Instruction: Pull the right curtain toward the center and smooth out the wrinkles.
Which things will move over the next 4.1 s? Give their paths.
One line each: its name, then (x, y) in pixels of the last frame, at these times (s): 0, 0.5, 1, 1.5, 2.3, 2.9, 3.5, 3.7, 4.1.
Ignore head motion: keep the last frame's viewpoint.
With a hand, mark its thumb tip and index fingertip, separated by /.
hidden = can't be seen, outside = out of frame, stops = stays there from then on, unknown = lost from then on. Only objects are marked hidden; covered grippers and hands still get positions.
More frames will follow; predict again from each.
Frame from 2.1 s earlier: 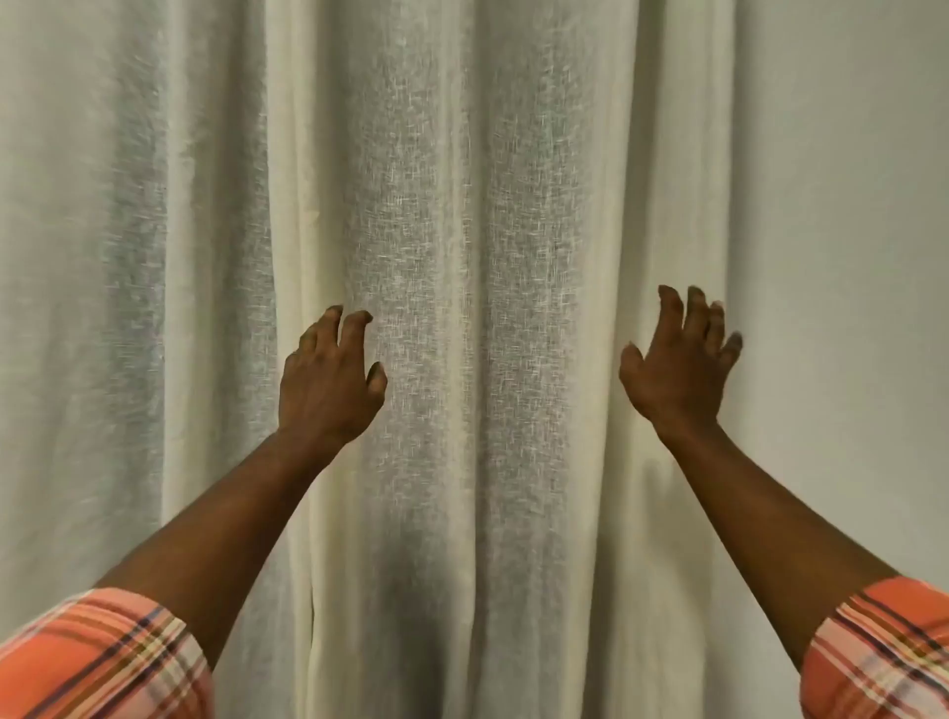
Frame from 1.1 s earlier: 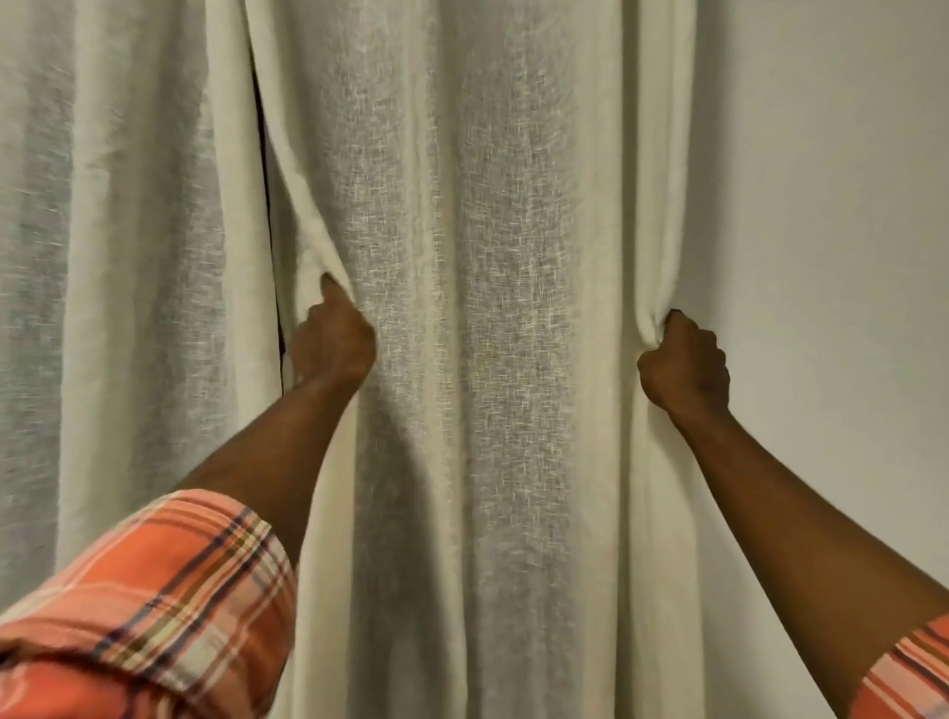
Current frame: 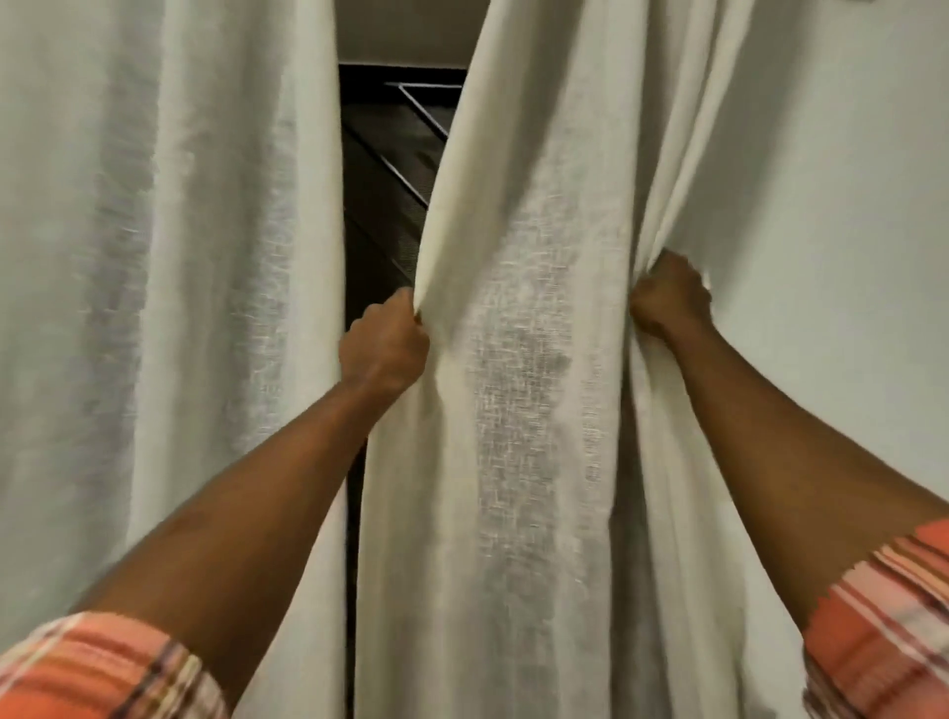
cream linen curtain panel: (526, 356) (354, 338) (484, 343) (465, 340) (507, 350) (465, 395) (471, 409) (461, 414) (460, 410)
left hand: (417, 317)/(413, 314) (273, 334)/(282, 341) (396, 304)/(360, 222) (516, 295)/(469, 225) (492, 321)/(479, 318) (531, 455)/(541, 475) (475, 480)/(480, 427) (435, 482)/(409, 411) (425, 505)/(385, 455)
right hand: (644, 275)/(643, 267) (377, 261)/(381, 247) (575, 318)/(578, 314) (533, 311)/(539, 317) (611, 314)/(621, 318) (538, 396)/(547, 396) (559, 481)/(566, 479) (546, 482)/(553, 482) (527, 479)/(537, 479)

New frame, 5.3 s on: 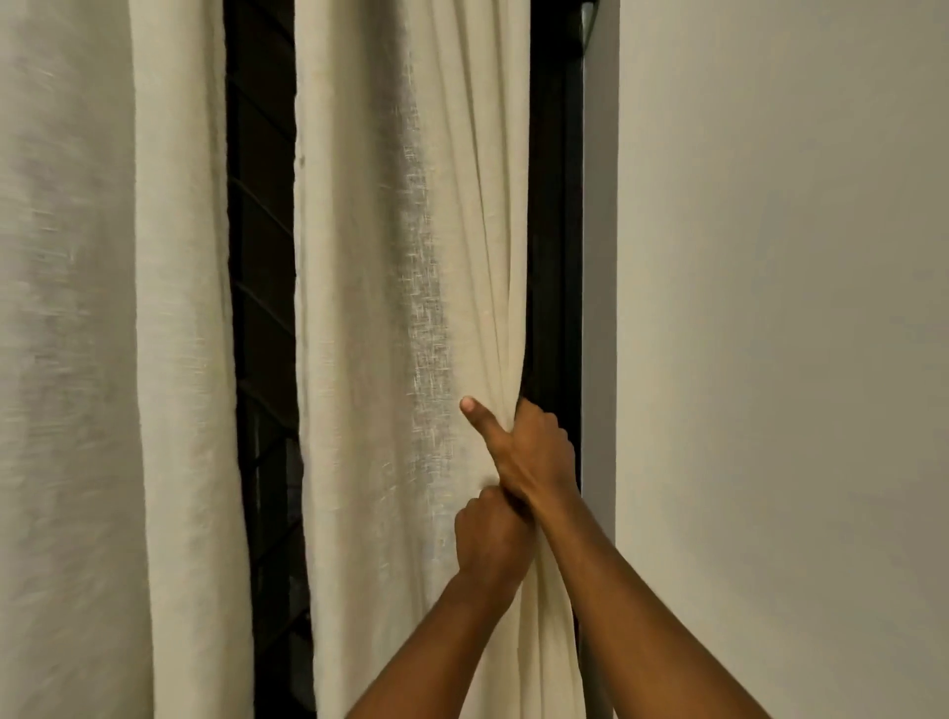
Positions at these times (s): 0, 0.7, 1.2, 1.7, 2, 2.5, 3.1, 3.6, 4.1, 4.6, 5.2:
cream linen curtain panel: (418, 356) (398, 352) (432, 370) (498, 386) (455, 392) (380, 400) (366, 384) (390, 285) (416, 168) (427, 143) (432, 130)
left hand: (522, 491)/(520, 508) (345, 473)/(272, 435) (421, 513)/(400, 514) (529, 552)/(486, 480) (477, 550)/(446, 493) (375, 577)/(370, 529) (419, 520)/(371, 442) (446, 337)/(376, 270) (482, 181)/(396, 107) (546, 164)/(412, 45) (490, 206)/(446, 68)
right hand: (468, 397)/(491, 412) (483, 411)/(493, 416) (502, 447)/(519, 445) (583, 444)/(594, 443) (516, 451)/(527, 454) (392, 464)/(398, 471) (371, 441)/(387, 444) (400, 251)/(425, 262) (462, 66)/(461, 85) (486, 25)/outside (532, 25)/outside

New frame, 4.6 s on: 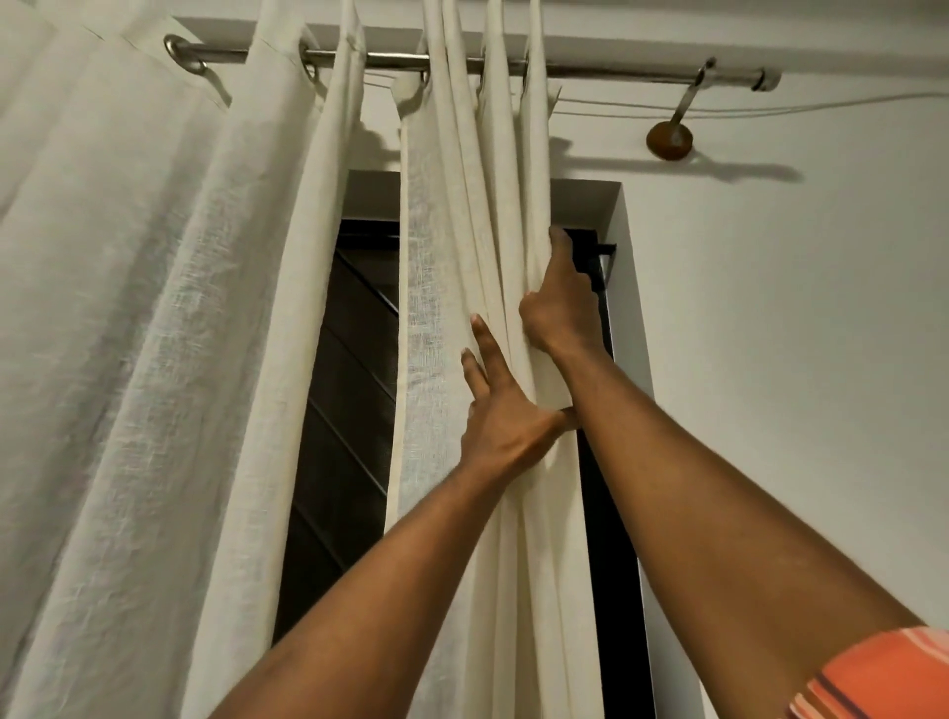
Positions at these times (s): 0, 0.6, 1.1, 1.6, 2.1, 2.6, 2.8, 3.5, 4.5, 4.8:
cream linen curtain panel: (482, 378) (485, 366) (473, 372) (474, 493) (485, 611) (485, 706) (485, 693) (463, 614) (463, 367) (466, 352)
left hand: (595, 401)/(475, 313) (540, 432)/(502, 326) (520, 445)/(464, 352) (504, 589)/(489, 591) outside outside outside outside (533, 433)/(477, 351) (523, 394)/(480, 310)
right hand: (532, 291)/(554, 226) (570, 290)/(570, 269) (510, 319)/(504, 305) (493, 516)/(487, 505) outside outside outside (481, 680)/(498, 649) (505, 303)/(517, 241) (491, 282)/(477, 240)

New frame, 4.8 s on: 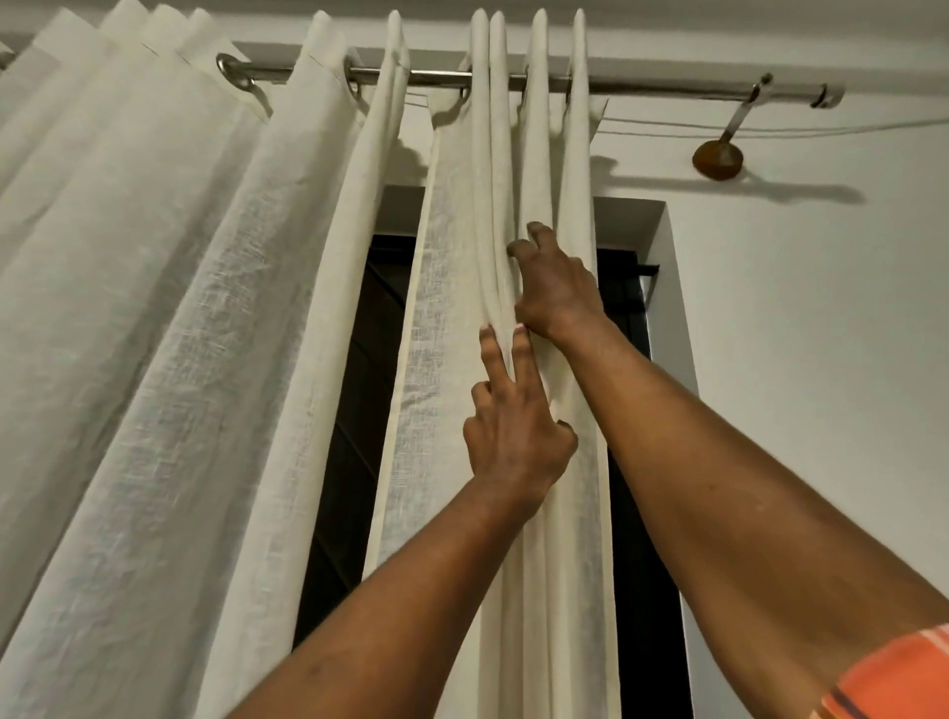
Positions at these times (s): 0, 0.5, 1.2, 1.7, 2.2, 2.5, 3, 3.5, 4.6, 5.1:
cream linen curtain panel: (501, 371) (502, 375) (506, 490) (514, 677) outside outside (502, 608) (475, 475) (496, 411) (501, 519)
left hand: (563, 419)/(520, 325) (569, 434)/(530, 328) (529, 692)/(515, 692) outside outside outside outside (552, 606)/(457, 520) (533, 504)/(471, 401) outside
right hand: (531, 297)/(516, 252) (538, 306)/(537, 304) (498, 578)/(492, 567) outside outside outside (481, 642)/(511, 594) (493, 419)/(511, 374) (496, 370)/(489, 373) (477, 611)/(470, 603)

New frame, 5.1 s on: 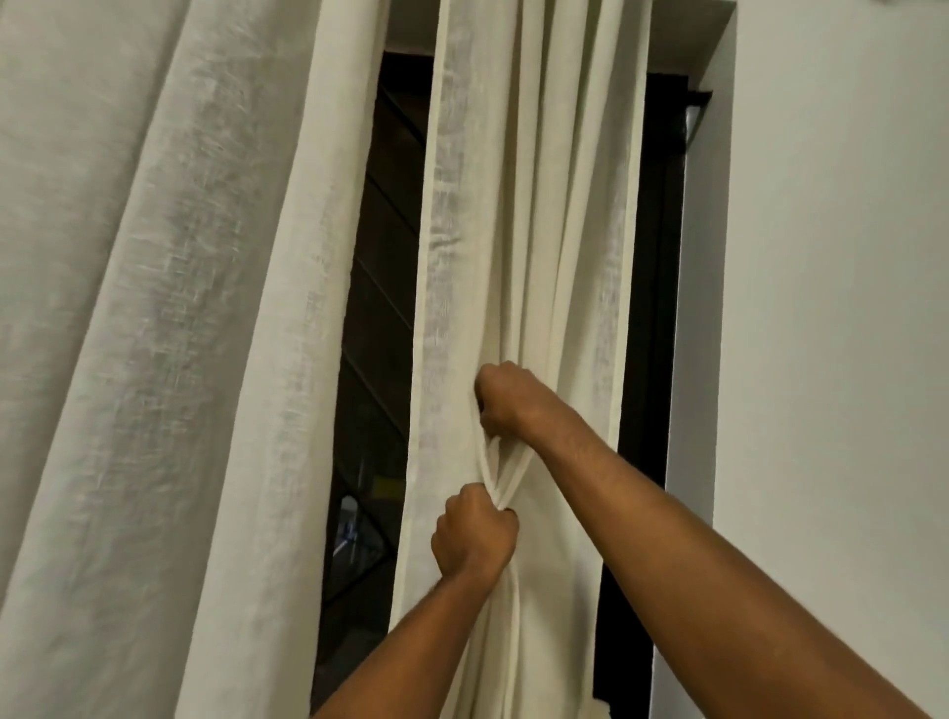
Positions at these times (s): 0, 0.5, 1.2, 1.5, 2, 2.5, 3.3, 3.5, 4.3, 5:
cream linen curtain panel: (516, 348) (507, 509) (517, 486) (524, 320) (514, 224) (514, 205) (506, 364) (497, 432) (480, 572) (469, 630)
left hand: (503, 505)/(489, 501) (503, 707)/(486, 708) outside unknown
right hand: (492, 418)/(487, 412) (499, 694)/(496, 675) (498, 592)/(510, 566) (442, 398)/(480, 339) (490, 160)/(485, 106) (509, 125)/(497, 109) (481, 470)/(469, 459) (484, 579)/(471, 562) (497, 690)/(514, 673) outside

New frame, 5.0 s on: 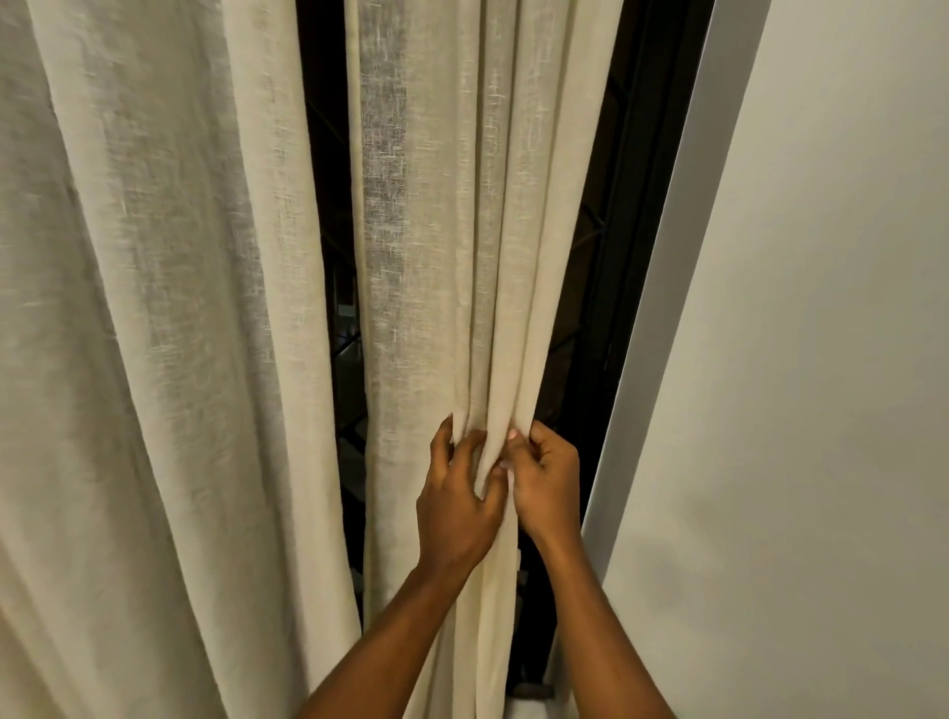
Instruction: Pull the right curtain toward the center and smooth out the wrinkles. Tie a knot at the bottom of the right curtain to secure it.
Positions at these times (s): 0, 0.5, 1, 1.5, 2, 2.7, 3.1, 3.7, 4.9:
cream linen curtain panel: (460, 356) (478, 376) (483, 388) (495, 391) (470, 399) (483, 408) (508, 410) (517, 411) (531, 402)
left hand: (500, 460)/(484, 431) (467, 471)/(466, 480) (511, 491)/(504, 460) (470, 492)/(448, 477) (487, 510)/(492, 507) (470, 536)/(465, 504) (511, 549)/(519, 507) (534, 593)/(521, 539) (466, 519)/(489, 484)
right hand: (511, 426)/(496, 421) (549, 455)/(551, 489) (513, 456)/(505, 475) (565, 460)/(562, 491) (476, 482)/(484, 489) (530, 499)/(527, 475) (515, 475)/(487, 477) (464, 536)/(502, 476) (525, 494)/(558, 479)

